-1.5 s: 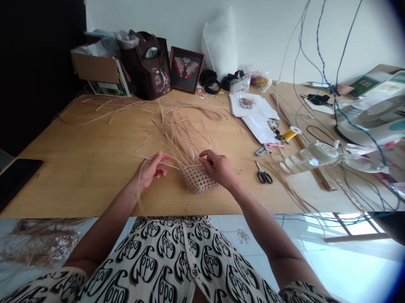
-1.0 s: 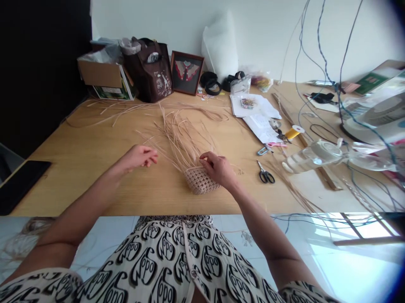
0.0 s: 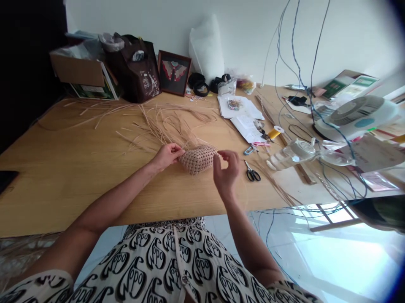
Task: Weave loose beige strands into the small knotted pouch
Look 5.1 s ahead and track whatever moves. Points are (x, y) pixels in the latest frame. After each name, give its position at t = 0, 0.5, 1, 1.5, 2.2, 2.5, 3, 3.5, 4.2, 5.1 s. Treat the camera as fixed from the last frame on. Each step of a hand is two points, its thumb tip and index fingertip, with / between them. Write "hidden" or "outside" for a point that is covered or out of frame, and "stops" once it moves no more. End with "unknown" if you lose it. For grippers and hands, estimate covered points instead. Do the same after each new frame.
small beige woven pouch with loose strands: (197, 160) (198, 155) (195, 151) (194, 125) (196, 123) (196, 126) (194, 128) (199, 128) (205, 130) (195, 142)
left hand: (188, 151)/(181, 152) (191, 145)/(185, 147) (188, 142)/(183, 144) (171, 110)/(169, 116) (180, 109)/(181, 107) (181, 112)/(181, 111) (182, 110)/(182, 114) (181, 122)/(182, 107) (186, 132)/(193, 125) unknown
right hand: (218, 155)/(217, 153) (198, 169)/(209, 153) (203, 164)/(211, 155) (220, 126)/(215, 118) (222, 122)/(216, 122) (220, 126)/(216, 126) (220, 127)/(216, 129) (222, 129)/(212, 136) (220, 138)/(208, 137) (207, 148)/(201, 142)

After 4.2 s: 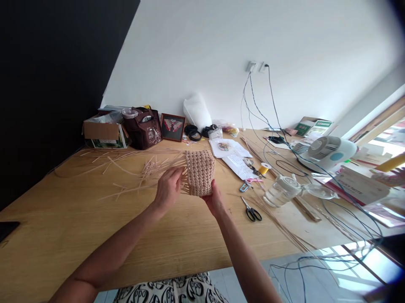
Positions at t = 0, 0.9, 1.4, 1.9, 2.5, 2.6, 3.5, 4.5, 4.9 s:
small beige woven pouch with loose strands: (199, 173) (191, 184) (193, 184) (193, 186) (221, 180) (221, 180) (209, 177) (212, 185) (224, 186)
right hand: (212, 179)/(202, 178) (202, 189)/(196, 183) (206, 190)/(201, 180) (212, 190)/(208, 179) (220, 184)/(207, 186) (219, 184)/(206, 187) (216, 183)/(203, 181) (222, 188)/(211, 187) (227, 191)/(216, 191)

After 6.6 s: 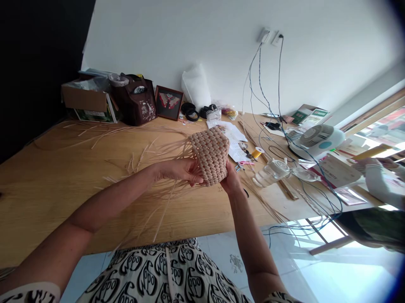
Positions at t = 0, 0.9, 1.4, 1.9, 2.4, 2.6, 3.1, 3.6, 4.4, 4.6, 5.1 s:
small beige woven pouch with loose strands: (210, 156) (227, 135) (183, 187) (185, 192) (192, 187) (197, 185) (195, 188) (197, 184) stops
left hand: (205, 185)/(206, 180) (134, 128)/(139, 125) (113, 142)/(117, 133) (165, 185)/(165, 189) (177, 184)/(177, 183) (187, 178)/(188, 178) (191, 176)/(191, 178) (190, 175)/(191, 178) (193, 178)/(191, 180) (192, 174)/(191, 177) (191, 177)/(188, 180)
right hand: (224, 159)/(215, 159) (236, 148)/(228, 146) (196, 195)/(203, 179) (198, 198)/(204, 183) (215, 186)/(212, 176) (206, 172)/(202, 172) (194, 167)/(195, 171) (202, 162)/(202, 167) (215, 156)/(226, 150) (220, 148)/(221, 145) (204, 158)/(199, 160)

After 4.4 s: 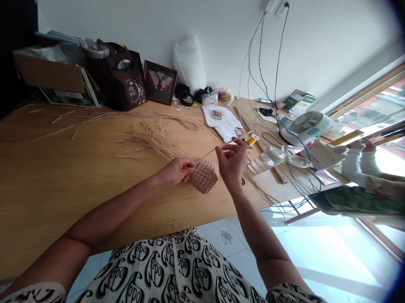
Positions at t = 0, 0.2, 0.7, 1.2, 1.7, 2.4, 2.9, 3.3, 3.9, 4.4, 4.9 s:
left hand: (196, 171)/(194, 173) (194, 167)/(193, 170) (193, 170)/(191, 173) (195, 165)/(192, 168) (195, 162)/(192, 163) (194, 164)/(194, 162) (195, 169)/(196, 170) (199, 178)/(203, 177) (197, 170)/(196, 169) stops
right hand: (219, 147)/(231, 140) (227, 139)/(227, 135) (207, 149)/(201, 150) (201, 163)/(202, 168) (197, 162)/(193, 163) (193, 159)/(193, 159) (200, 158)/(193, 162) (198, 167)/(201, 171) (201, 157)/(200, 153) (195, 158)/(192, 159) (200, 159)/(193, 145)

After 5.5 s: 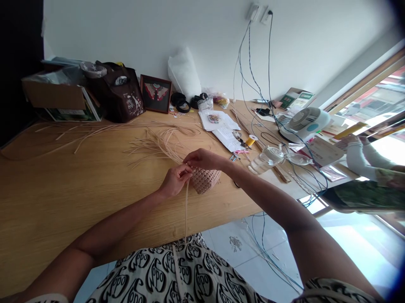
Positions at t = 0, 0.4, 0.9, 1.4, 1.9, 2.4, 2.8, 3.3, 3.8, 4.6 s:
small beige woven pouch with loose strands: (205, 179) (203, 177) (201, 178) (200, 175) (196, 179) (198, 183) (205, 178) (199, 180) stops
left hand: (192, 174)/(192, 175) (192, 171)/(190, 171) (191, 171)/(189, 170) (190, 168)/(187, 164) (192, 167)/(191, 165) (192, 168)/(188, 171) (189, 167)/(188, 169) (191, 169)/(188, 170) stops
right hand: (191, 164)/(185, 167) (189, 160)/(191, 161) (183, 162)/(182, 161) (191, 161)/(188, 163) (196, 168)/(194, 168) (200, 170)/(199, 174) (181, 187)/(179, 188) (196, 158)/(197, 165) (192, 174)/(189, 175) (190, 168)/(193, 170)

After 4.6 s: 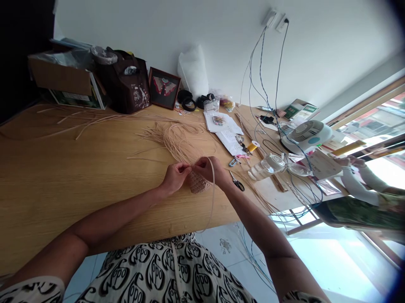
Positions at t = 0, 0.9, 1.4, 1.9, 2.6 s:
right hand: (192, 167)/(195, 169) (192, 160)/(194, 160) (192, 164)/(195, 166) (190, 150)/(191, 152) (194, 163)/(191, 164)

